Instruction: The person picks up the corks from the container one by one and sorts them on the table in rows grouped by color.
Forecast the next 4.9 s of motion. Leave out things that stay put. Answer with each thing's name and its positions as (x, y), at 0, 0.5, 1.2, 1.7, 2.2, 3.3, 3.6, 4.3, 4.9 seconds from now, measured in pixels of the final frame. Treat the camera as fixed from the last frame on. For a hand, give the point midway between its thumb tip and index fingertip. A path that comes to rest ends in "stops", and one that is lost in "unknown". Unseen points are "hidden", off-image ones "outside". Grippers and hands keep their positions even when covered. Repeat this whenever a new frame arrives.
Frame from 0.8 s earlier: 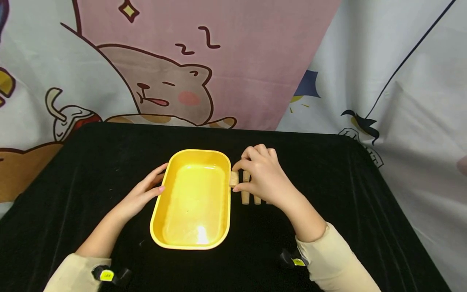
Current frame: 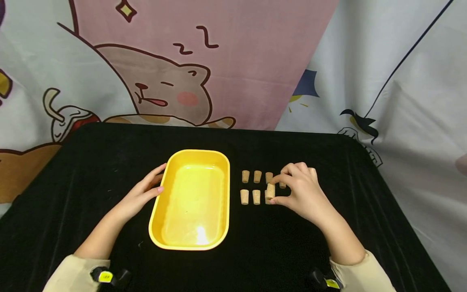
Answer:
light tan cork: (271, 191) (282, 196) (284, 199) (284, 199) (284, 201) (285, 201) (287, 198) stops
right hand: (277, 195) (288, 198) (290, 202) (291, 202) (291, 203) (293, 202) (295, 202) (294, 199) (290, 200)

